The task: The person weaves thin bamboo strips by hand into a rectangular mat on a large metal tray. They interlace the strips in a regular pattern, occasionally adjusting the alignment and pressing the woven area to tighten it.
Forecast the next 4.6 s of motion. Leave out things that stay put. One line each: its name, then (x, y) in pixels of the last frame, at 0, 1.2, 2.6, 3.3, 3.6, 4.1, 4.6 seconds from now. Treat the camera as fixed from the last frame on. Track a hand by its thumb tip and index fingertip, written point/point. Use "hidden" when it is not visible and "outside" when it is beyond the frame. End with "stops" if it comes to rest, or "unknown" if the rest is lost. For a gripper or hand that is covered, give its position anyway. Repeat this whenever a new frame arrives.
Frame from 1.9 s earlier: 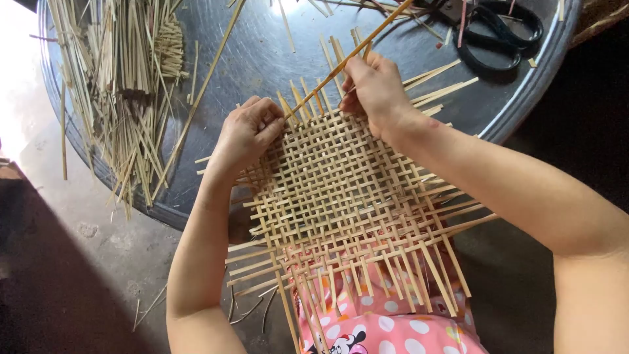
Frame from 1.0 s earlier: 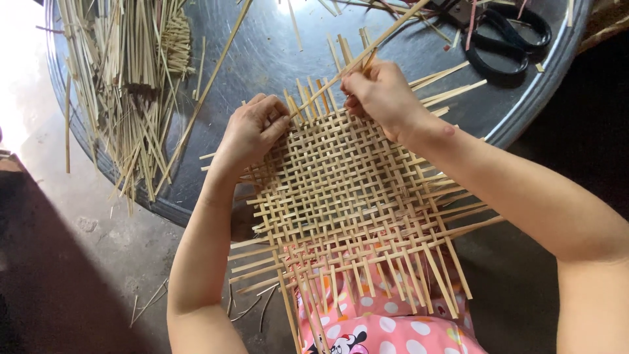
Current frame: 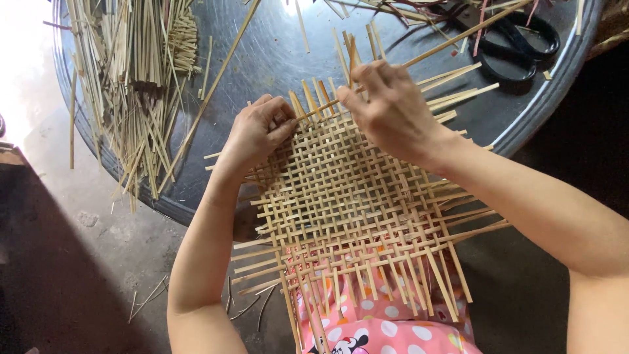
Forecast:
long bamboo strip: (423, 57) (411, 80) (405, 82) (401, 85) (400, 86) (395, 87) (395, 88)
left hand: (293, 122)/(293, 118) (294, 133)/(294, 125) (272, 126)/(277, 109) (248, 129)/(256, 116) (255, 139)/(259, 120) (240, 138)/(252, 120) (246, 135)/(250, 125)
right hand: (351, 97)/(346, 93) (344, 119)/(330, 116) (352, 114)/(327, 117) (349, 116)/(330, 120) (349, 118)/(328, 119) (347, 121)/(324, 116) (349, 121)/(325, 115)

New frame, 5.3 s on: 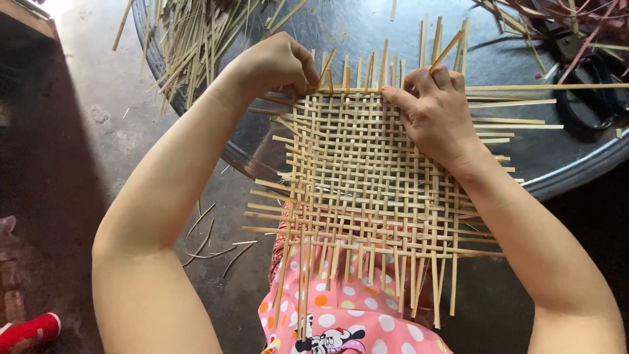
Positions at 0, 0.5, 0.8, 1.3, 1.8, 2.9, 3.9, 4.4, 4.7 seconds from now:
left hand: (303, 89)/(315, 88) (293, 86)/(311, 93) (292, 86)/(307, 95) (306, 90)/(311, 95) (311, 89)/(313, 91) (320, 87)/(324, 92) (303, 79)/(300, 86) (297, 98)/(299, 98) (301, 99)/(303, 97)
right hand: (403, 104)/(384, 89) (401, 101)/(385, 91) (401, 98)/(386, 86) (385, 100)/(380, 92) (385, 102)/(345, 86) (384, 104)/(338, 85) (395, 108)/(339, 90) (383, 106)/(343, 95) (381, 102)/(341, 94)

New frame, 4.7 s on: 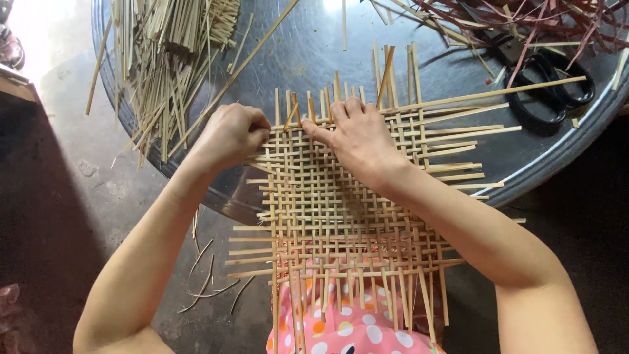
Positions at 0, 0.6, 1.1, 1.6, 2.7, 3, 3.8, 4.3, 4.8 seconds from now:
left hand: (268, 135)/(269, 133) (256, 139)/(259, 133) (253, 159)/(257, 156) (280, 130)/(289, 132) (335, 99)/(336, 106) (355, 100)/(355, 104) (358, 126)/(359, 124) (351, 112)/(358, 116) (363, 114)/(359, 114)
right hand: (340, 129)/(303, 126) (333, 134)/(305, 127) (342, 130)/(302, 123) (348, 133)/(304, 125) (340, 136)/(322, 125) (338, 137)/(331, 126) (431, 120)/(421, 116) (441, 108)/(421, 101) (464, 97)/(455, 98)

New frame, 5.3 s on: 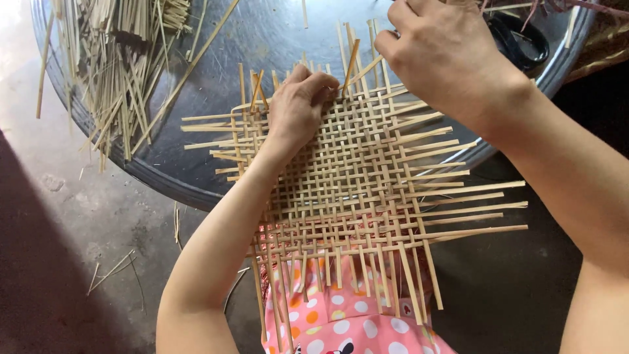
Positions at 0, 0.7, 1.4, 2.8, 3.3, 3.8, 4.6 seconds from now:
long bamboo strip: (383, 57) (407, 71) (403, 76) (389, 50) (377, 45) stops
left hand: (327, 89)/(337, 88) (335, 90)/(336, 94) (347, 91)/(338, 91) (348, 84)/(334, 93) (348, 82)/(333, 92) stops
right hand: (406, 46)/(399, 44) (387, 159)/(379, 151) (408, 104)/(417, 107) (420, 64)/(396, 19) (350, 42)/(341, 22) (351, 42)/(336, 38) (336, 37)/outside

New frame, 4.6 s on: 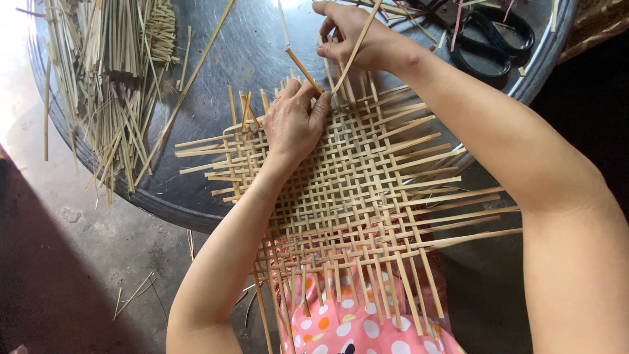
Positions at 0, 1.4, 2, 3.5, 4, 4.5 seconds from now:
long bamboo strip: (354, 55) (379, 64) (395, 80) (363, 61) (346, 55) (337, 53)
left hand: (328, 93)/(319, 102) (318, 92)/(315, 112) (288, 80)/(305, 97) (308, 104)/(308, 106) (308, 102)/(307, 105) (310, 101)/(316, 99)
right hand: (318, 49)/(311, 3) (384, 12)/(368, 20) (386, 98)/(376, 84) (336, 109)/(322, 106) (340, 117)/(326, 82) (327, 79)/(324, 83)

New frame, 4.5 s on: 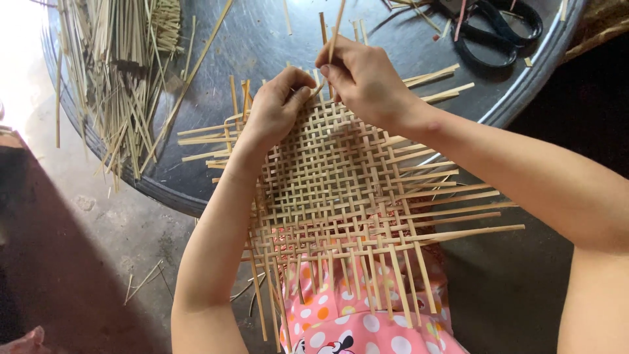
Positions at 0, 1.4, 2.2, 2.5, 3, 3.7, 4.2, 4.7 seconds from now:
long bamboo strip: (333, 41) (324, 39) (368, 71) (385, 83) (388, 84) (391, 67) (366, 52) (365, 45)
left hand: (308, 90)/(313, 88) (309, 91)/(310, 95) (309, 95)/(306, 98) (307, 100)/(307, 101) (310, 95)/(304, 54) (322, 98)/(323, 98) (313, 96)/(318, 97) (313, 95)/(315, 95)
right hand: (322, 66)/(319, 71) (313, 78)/(310, 73) (320, 94)/(315, 92) (347, 90)/(340, 83) (367, 87)/(364, 88) (353, 103)/(362, 110) (365, 70)/(333, 25) (320, 44)/(307, 21)

